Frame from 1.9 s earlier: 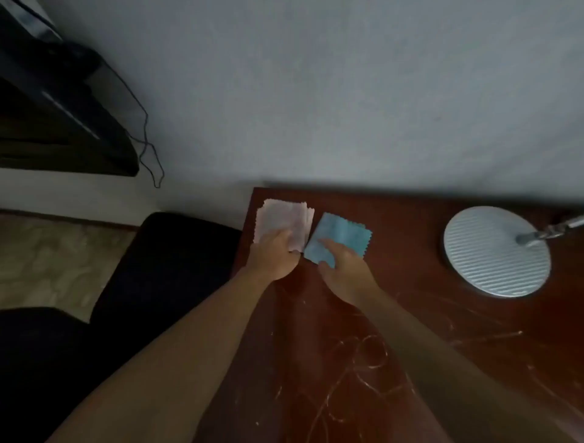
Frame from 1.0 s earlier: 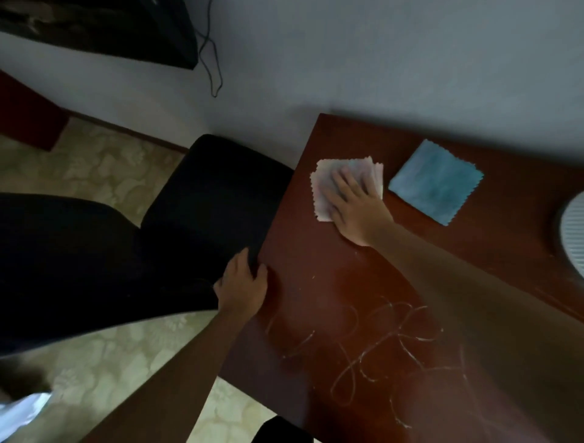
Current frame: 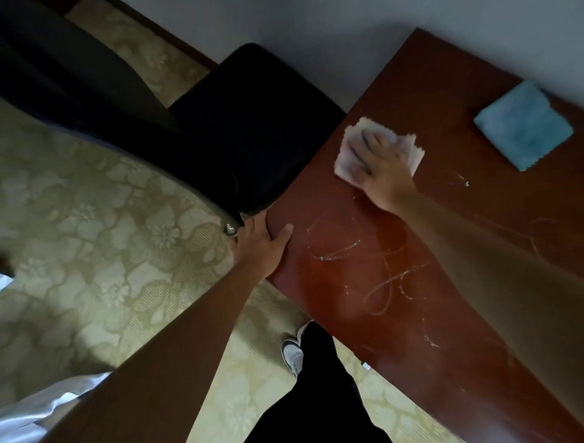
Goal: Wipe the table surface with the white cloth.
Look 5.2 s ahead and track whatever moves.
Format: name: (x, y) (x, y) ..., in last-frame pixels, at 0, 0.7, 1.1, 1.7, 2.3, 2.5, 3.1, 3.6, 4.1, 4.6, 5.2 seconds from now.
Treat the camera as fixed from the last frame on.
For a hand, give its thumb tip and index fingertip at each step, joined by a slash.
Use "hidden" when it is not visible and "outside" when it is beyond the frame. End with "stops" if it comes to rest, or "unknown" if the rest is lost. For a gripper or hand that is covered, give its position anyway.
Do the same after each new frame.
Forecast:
white cloth: (378, 157) (320, 253) (316, 249) (377, 221) (460, 160) (435, 228) (431, 132) (363, 174) (344, 247) (334, 275) (354, 231)
left hand: (288, 222)/(264, 207) (282, 224)/(262, 207) (283, 218)/(262, 209) (326, 202)/(303, 175) (363, 193)/(341, 170) (364, 196)/(341, 169) (312, 189)/(288, 172) (274, 222)/(256, 219) (274, 224)/(254, 219) (276, 225)/(255, 218) (278, 227)/(256, 216)
right hand: (353, 165)/(353, 139) (297, 269)/(293, 236) (291, 268)/(286, 233) (358, 233)/(351, 201) (437, 160)/(434, 139) (414, 240)/(403, 215) (407, 133)/(410, 108) (340, 182)/(335, 157) (321, 261)/(313, 235) (312, 294)/(303, 266) (330, 235)/(333, 207)

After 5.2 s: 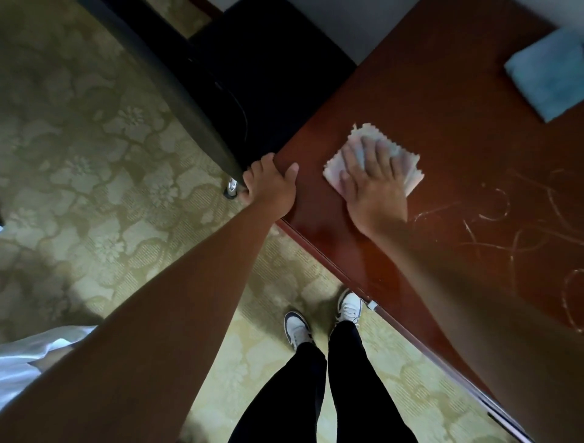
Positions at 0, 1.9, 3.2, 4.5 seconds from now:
white cloth: (373, 169) (428, 200) (471, 176) (394, 222)
left hand: (293, 163)/(269, 154) (376, 173)/(367, 150) (378, 184)/(369, 153) (376, 183)/(365, 159)
right hand: (348, 171)/(353, 144) (410, 204)/(425, 175) (445, 177)/(442, 151) (366, 231)/(362, 209)

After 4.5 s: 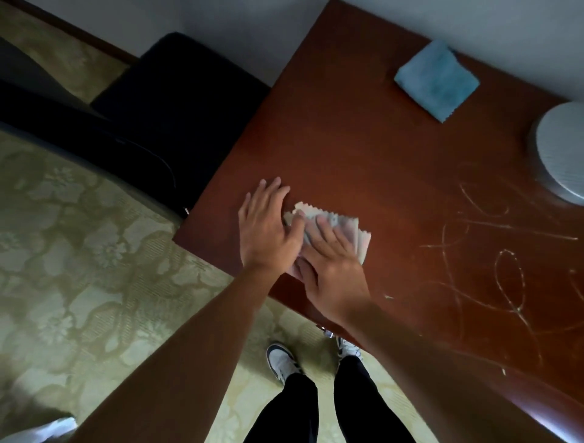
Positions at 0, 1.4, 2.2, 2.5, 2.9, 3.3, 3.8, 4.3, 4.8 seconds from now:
white cloth: (326, 243) (401, 195) (356, 277) (370, 271) (388, 306) (388, 272) (313, 261) (455, 202) (496, 236)
left hand: (299, 209)/(286, 186) (280, 210)/(267, 189) (294, 219)/(289, 201) (293, 218)/(289, 199) (293, 218)/(289, 200) (311, 227)/(311, 209) (282, 245)/(275, 228) (413, 221)/(401, 204) (446, 218)/(427, 199)
right hand: (301, 258)/(294, 236) (379, 204)/(373, 183) (331, 295)/(318, 273) (343, 282)/(336, 257) (366, 313)/(356, 288) (362, 280)/(354, 254) (291, 290)/(277, 268) (441, 206)/(424, 187) (476, 246)/(467, 222)

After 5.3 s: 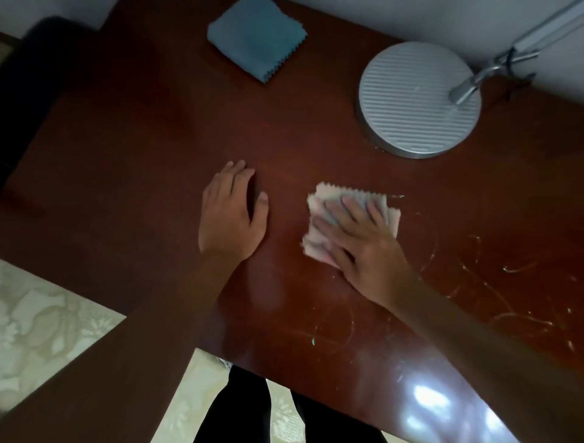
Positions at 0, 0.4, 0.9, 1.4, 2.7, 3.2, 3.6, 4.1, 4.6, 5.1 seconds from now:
white cloth: (350, 227) (331, 275) (339, 248) (295, 278) (331, 341) (438, 194) (432, 195) (476, 205) (491, 233) (451, 278)
left hand: (260, 192)/(249, 171) (262, 195)/(250, 172) (261, 195)/(252, 173) (249, 240)/(250, 215) (273, 302)/(259, 271) (368, 264)/(349, 233) (378, 263)/(357, 234) (378, 266)/(361, 237) (388, 276)/(377, 246) (375, 317)/(362, 285)
right hand: (328, 239)/(317, 214) (313, 285)/(298, 268) (320, 258)/(305, 237) (280, 294)/(265, 276) (309, 354)/(298, 327) (418, 201)/(406, 177) (413, 204)/(398, 181) (454, 212)/(444, 183) (467, 240)/(461, 208) (428, 291)/(417, 257)

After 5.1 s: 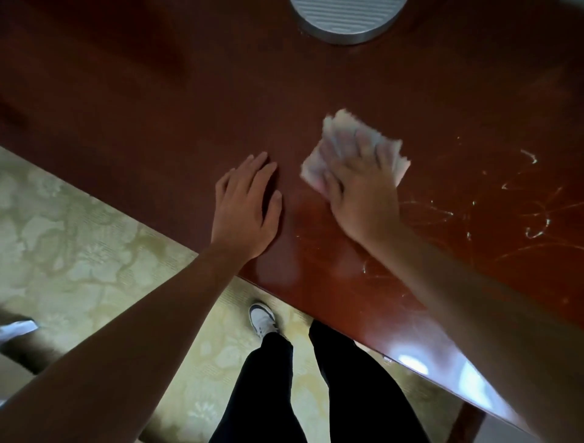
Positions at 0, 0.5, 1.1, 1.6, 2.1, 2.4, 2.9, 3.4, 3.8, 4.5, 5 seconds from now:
white cloth: (354, 159) (359, 164) (338, 213) (334, 202) (377, 128) (281, 167) (300, 104) (355, 128) (390, 115) (483, 49) (528, 89)
left hand: (275, 191)/(270, 165) (269, 208)/(267, 180) (272, 216)/(272, 189) (272, 217)/(273, 189) (272, 210)/(273, 183) (254, 189)/(235, 162) (255, 185)/(238, 164) (258, 190)/(243, 170) (331, 164)/(319, 138) (378, 152)/(365, 126) (379, 150)/(375, 126)
right hand: (329, 169)/(326, 140) (332, 171)/(335, 140) (312, 218)/(317, 186) (307, 205)/(314, 177) (349, 132)/(353, 107) (259, 182)/(247, 158) (278, 114)/(269, 91) (328, 132)/(327, 113) (364, 121)/(357, 107) (461, 45)/(460, 19) (503, 91)/(488, 81)

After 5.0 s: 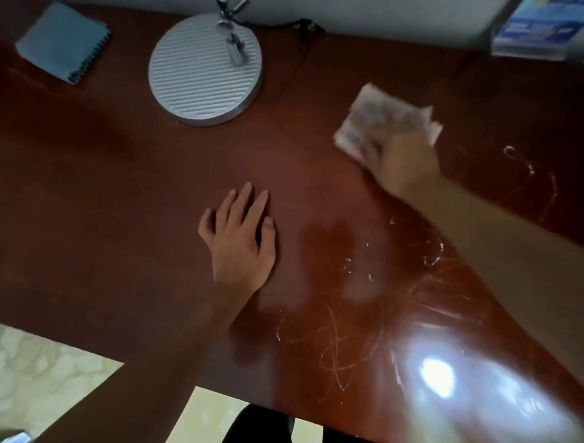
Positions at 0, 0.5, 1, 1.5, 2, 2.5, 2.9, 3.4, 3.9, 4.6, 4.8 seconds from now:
white cloth: (387, 129) (446, 142) (460, 163) (437, 167) (383, 217) (332, 255) (327, 305) (339, 333) (308, 341) (286, 168) (252, 253)
left hand: (266, 216)/(261, 192) (325, 211)/(325, 182) (328, 211)/(327, 183) (309, 213)/(305, 184) (282, 259)/(287, 233) (237, 297)/(245, 272) (246, 313)/(253, 287) (252, 311)/(257, 284) (251, 302)/(257, 272) (211, 265)/(212, 241) (216, 268)/(205, 239)
right hand: (363, 137)/(356, 126) (422, 154)/(421, 130) (435, 164)/(430, 139) (414, 171)/(408, 148) (362, 223)/(354, 195) (310, 259)/(304, 230) (305, 310)/(299, 279) (317, 338)/(309, 305) (283, 345)/(282, 313) (261, 176)/(262, 150) (235, 268)/(221, 251)

